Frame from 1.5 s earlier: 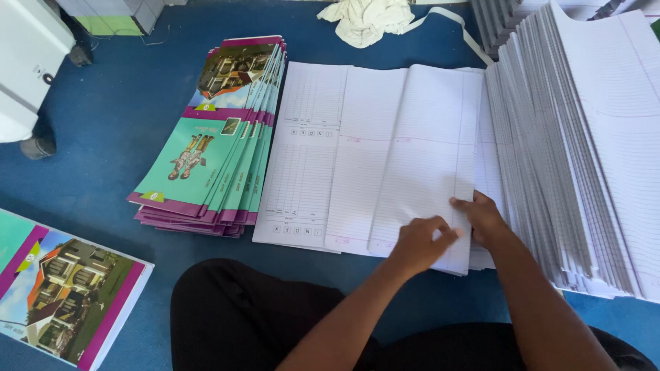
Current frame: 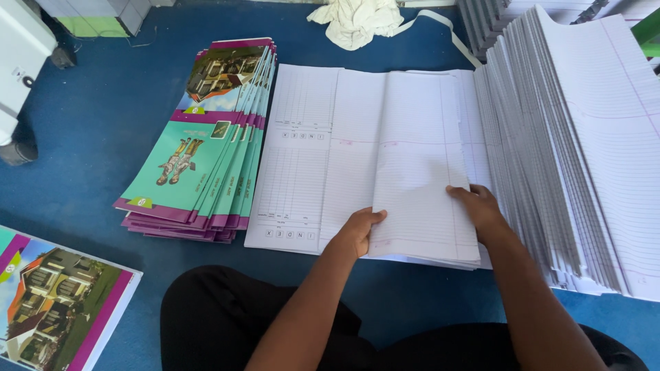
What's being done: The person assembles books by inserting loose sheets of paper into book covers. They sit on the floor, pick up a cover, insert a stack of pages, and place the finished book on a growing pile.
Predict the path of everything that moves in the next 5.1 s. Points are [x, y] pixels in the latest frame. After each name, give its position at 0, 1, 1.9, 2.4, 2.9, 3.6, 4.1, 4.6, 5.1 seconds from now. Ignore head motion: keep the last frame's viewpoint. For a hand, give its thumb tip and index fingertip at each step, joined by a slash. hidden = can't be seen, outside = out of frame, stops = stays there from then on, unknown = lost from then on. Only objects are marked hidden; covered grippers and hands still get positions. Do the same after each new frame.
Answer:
stack of green and purple covers: [204, 142] [204, 142] [201, 141] [194, 139] [181, 131] [174, 126] [166, 122] [159, 118] [156, 116]
left hand: [385, 212]/[388, 212] [301, 206]/[289, 199] [256, 193]/[251, 175] [251, 191]/[248, 164] [229, 183]/[228, 159] [215, 176]/[217, 155] [209, 172]/[210, 151] [203, 165]/[203, 145] [229, 167]/[222, 162]
right hand: [449, 190]/[469, 192] [444, 208]/[451, 208] [441, 208]/[451, 206] [440, 208]/[451, 206] [437, 204]/[447, 202] [437, 206]/[448, 205] [437, 208]/[449, 210] stops

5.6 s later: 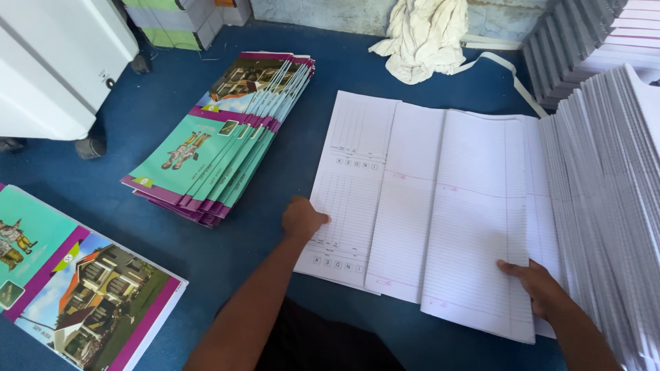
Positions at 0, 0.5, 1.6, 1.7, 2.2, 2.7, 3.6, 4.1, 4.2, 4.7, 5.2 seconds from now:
stack of white index sheets: [349, 188] [351, 187] [316, 174] [316, 175] [314, 178] [315, 177] [325, 191] stops
folded index sheet with picture puzzles: hidden hidden hidden hidden hidden hidden [313, 172] [313, 172] [313, 172] [325, 165] [346, 154]
left hand: [328, 219]/[299, 207] [330, 216]/[308, 202] [271, 194]/[264, 184] [268, 195]/[263, 191] [295, 211]/[268, 204] [296, 209]/[266, 199] [273, 193]/[269, 199] [267, 195]/[264, 194] [265, 193]/[264, 191] [300, 181]/[288, 169] [344, 156]/[345, 149]

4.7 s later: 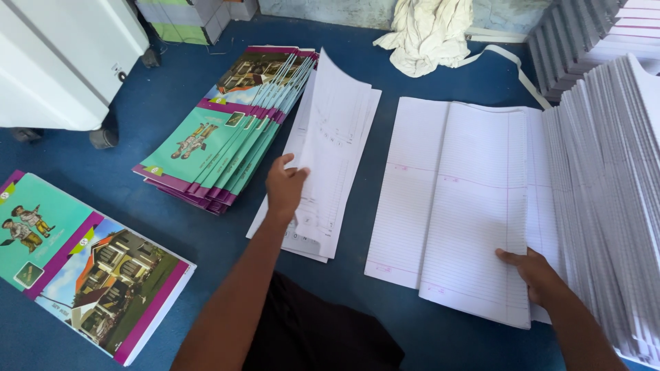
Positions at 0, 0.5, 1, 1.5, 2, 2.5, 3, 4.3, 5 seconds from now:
folded bundle of ruled pages: [477, 208] [478, 208] [478, 210] [482, 209] [520, 193] [569, 158] [476, 157] [438, 187] [427, 199]
folded index sheet with picture puzzles: [330, 155] [350, 142] [349, 112] [391, 159] [414, 194] [398, 196] [389, 196] [372, 197] [360, 197]
left hand: [306, 170]/[293, 159] [348, 144]/[349, 137] [351, 97]/[355, 89] [420, 137]/[423, 125] [439, 193]/[432, 195] [350, 225]/[353, 206] [345, 219]/[346, 196] [323, 253]/[296, 239] [323, 260]/[292, 238]
right hand: [496, 252]/[507, 255] [495, 251]/[506, 252] [495, 253]/[507, 256] [503, 249]/[513, 253] [541, 239]/[551, 241] [599, 211]/[597, 207] [502, 210]/[511, 211] [459, 226]/[467, 225] [445, 233]/[462, 231]

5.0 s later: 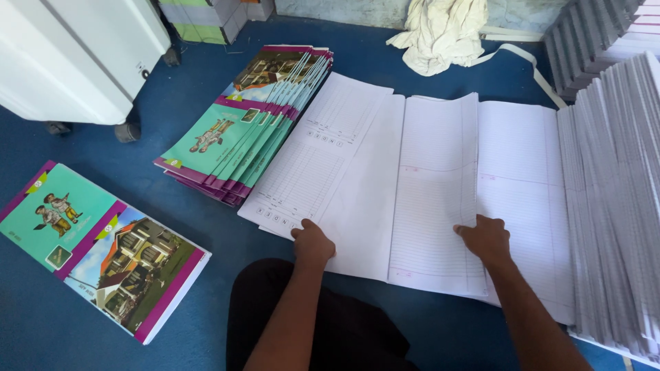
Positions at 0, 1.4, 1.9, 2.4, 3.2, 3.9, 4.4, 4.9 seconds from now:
folded bundle of ruled pages: [438, 194] [472, 201] [471, 202] [483, 200] [461, 203] stops
folded index sheet with picture puzzles: [371, 191] [404, 186] [416, 178] [447, 188] [459, 195] stops
left hand: [334, 251]/[304, 229] [374, 224]/[376, 221] [371, 199]/[401, 227] [417, 241]/[418, 234] [404, 230]/[410, 233] [404, 231]/[409, 235] [408, 235]/[411, 240] [418, 239]/[422, 245]
right hand: [456, 228]/[473, 227] [492, 233]/[500, 235] [489, 234]/[501, 237] [487, 235]/[493, 237] [487, 230]/[482, 235] [487, 229]/[478, 236] stops

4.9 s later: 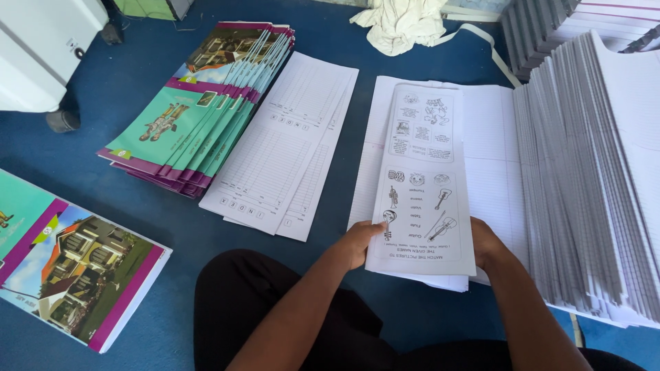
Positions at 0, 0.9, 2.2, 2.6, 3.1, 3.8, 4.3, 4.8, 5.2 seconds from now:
folded bundle of ruled pages: [423, 183] [424, 189] [424, 195] stops
folded index sheet with picture puzzles: [422, 177] [424, 187] [424, 192] stops
green and purple book cover: hidden hidden hidden hidden hidden hidden [183, 90] [189, 100] [193, 104]
left hand: [385, 223]/[390, 229] [390, 230]/[391, 232] [389, 217]/[391, 220] [378, 208]/[383, 209] [383, 211]/[386, 211] [270, 146]/[262, 140] [218, 152]/[173, 126] [214, 168]/[198, 149] [200, 161]/[193, 148]

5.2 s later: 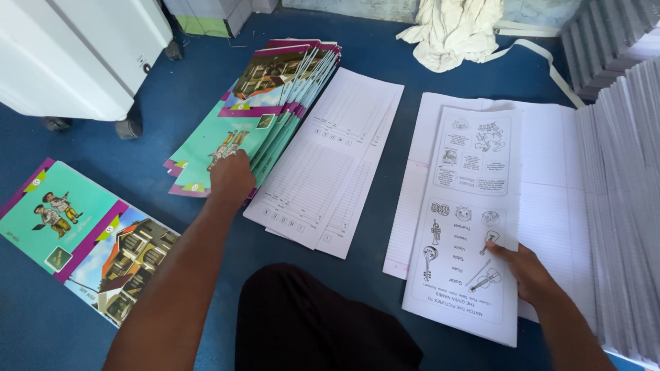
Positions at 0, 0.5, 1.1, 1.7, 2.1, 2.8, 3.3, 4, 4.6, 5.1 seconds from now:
folded bundle of ruled pages: [468, 218] [467, 219] [469, 219] [476, 223] [488, 220] [504, 217] [518, 210] [500, 209] [500, 201] [496, 197]
folded index sheet with picture puzzles: [468, 217] [467, 216] [469, 217] [476, 221] [486, 219] [504, 216] [518, 210] [500, 207] [500, 190] [496, 189]
green and purple book cover: [242, 120] [268, 100] [414, 110] [410, 167] [414, 175] [417, 178] [417, 176] [438, 159] [442, 182] [437, 176]
left hand: [245, 173]/[240, 161] [261, 143]/[259, 134] [350, 133]/[364, 98] [367, 195]/[362, 167] [368, 220]/[357, 192] [392, 268]/[401, 243] [396, 265]/[403, 247] [409, 228]/[413, 234] [432, 265]/[430, 257] [382, 209]/[386, 197]
right hand: [486, 243]/[493, 246] [485, 243]/[490, 244] [485, 245]/[490, 245] [489, 246]/[495, 244] [502, 245]/[513, 244] [527, 244]/[535, 244] [539, 240]/[548, 240] [514, 230]/[517, 226] [481, 227]/[483, 223] [480, 219]/[480, 215]

